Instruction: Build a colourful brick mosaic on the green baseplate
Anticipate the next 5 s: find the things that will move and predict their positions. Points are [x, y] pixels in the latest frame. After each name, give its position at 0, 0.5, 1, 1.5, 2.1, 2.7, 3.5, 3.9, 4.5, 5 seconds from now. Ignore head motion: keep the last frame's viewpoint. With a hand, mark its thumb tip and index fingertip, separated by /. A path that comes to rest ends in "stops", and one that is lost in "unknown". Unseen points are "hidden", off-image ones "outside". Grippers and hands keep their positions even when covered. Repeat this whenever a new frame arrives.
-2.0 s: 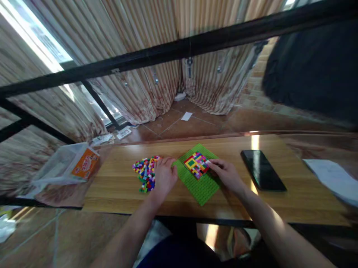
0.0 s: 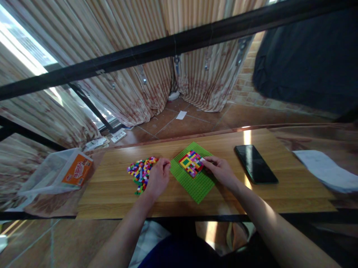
left hand: [168, 165]/[170, 166] [166, 168]/[168, 171] [163, 170]/[165, 170] [187, 161]/[194, 163] [198, 161]/[201, 160] [199, 160]/[202, 155] [198, 161]/[202, 153] [198, 161]/[202, 154] [198, 161]/[203, 155] [175, 162]/[179, 156]

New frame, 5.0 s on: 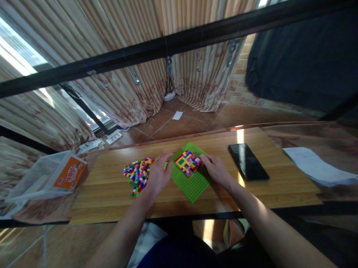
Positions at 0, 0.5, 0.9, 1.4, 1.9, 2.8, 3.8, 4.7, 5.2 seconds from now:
left hand: [170, 162]/[173, 156] [157, 181]/[160, 176] [161, 177]/[164, 178] [187, 167]/[191, 166] [192, 163]/[193, 161] [191, 163]/[193, 162] [156, 184]/[160, 183] [177, 172]/[180, 172] [195, 164]/[196, 164]
right hand: [200, 156]/[198, 165] [198, 163]/[196, 164] [197, 164]/[196, 165] [197, 163]/[194, 165] [197, 163]/[194, 166] [193, 161]/[194, 161] [199, 161]/[197, 166] stops

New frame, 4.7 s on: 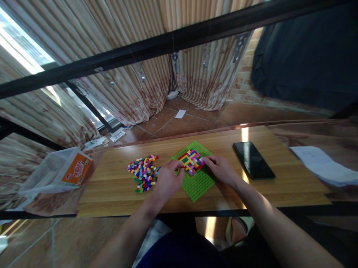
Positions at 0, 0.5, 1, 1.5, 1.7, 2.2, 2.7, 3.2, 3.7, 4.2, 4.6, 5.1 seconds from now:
left hand: [181, 169]/[184, 169] [199, 161]/[200, 162] [200, 161]/[202, 161] [198, 163]/[200, 162] [198, 162]/[200, 162] [198, 162]/[199, 163] [197, 162]/[200, 162] [163, 175]/[167, 173] [167, 174]/[170, 174] [197, 165]/[201, 165] [202, 163]/[204, 163] [202, 162]/[202, 163]

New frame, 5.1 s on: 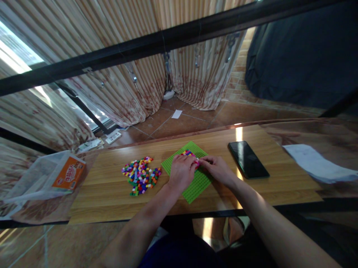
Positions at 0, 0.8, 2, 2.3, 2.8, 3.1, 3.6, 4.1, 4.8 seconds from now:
left hand: [198, 163]/[197, 164] [196, 166]/[198, 164] [196, 169]/[200, 163] [170, 169]/[173, 166] [159, 172]/[158, 174] [158, 173]/[158, 173] [178, 170]/[179, 170] [194, 166]/[194, 165] [192, 164]/[193, 161]

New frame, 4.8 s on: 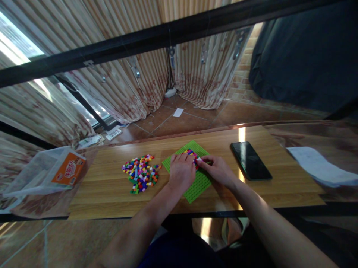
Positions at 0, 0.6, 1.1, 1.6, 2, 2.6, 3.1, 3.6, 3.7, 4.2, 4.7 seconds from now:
left hand: [194, 164]/[195, 161] [193, 163]/[194, 161] [192, 164]/[194, 164] [190, 164]/[194, 165] [195, 166]/[198, 160] [196, 164]/[197, 158] [196, 165]/[197, 159] [193, 167]/[196, 160] [184, 167]/[187, 162] [158, 169]/[159, 168] [169, 169]/[171, 170]

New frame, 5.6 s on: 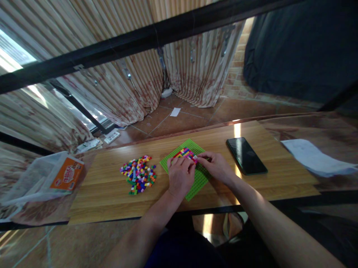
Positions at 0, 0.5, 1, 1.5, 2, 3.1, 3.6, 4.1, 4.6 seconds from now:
green baseplate with brick mosaic: [189, 168] [189, 168] [189, 168] [188, 168] [190, 173] [188, 176] [190, 174] stops
small lilac brick: hidden hidden hidden hidden hidden hidden hidden [158, 194] [174, 191]
left hand: [194, 164]/[194, 167] [194, 165]/[193, 167] [193, 164]/[193, 167] [172, 170]/[172, 166] [181, 178]/[178, 163] [131, 169]/[134, 170] [135, 182]/[140, 182] [160, 199]/[162, 201] [167, 190]/[168, 191]
right hand: [198, 159]/[195, 159] [197, 163]/[195, 160] [195, 161]/[194, 159] [198, 157]/[195, 154] [196, 163]/[195, 161] [199, 170]/[203, 172] [162, 177]/[166, 171] [159, 196]/[160, 194] [174, 189]/[177, 183]

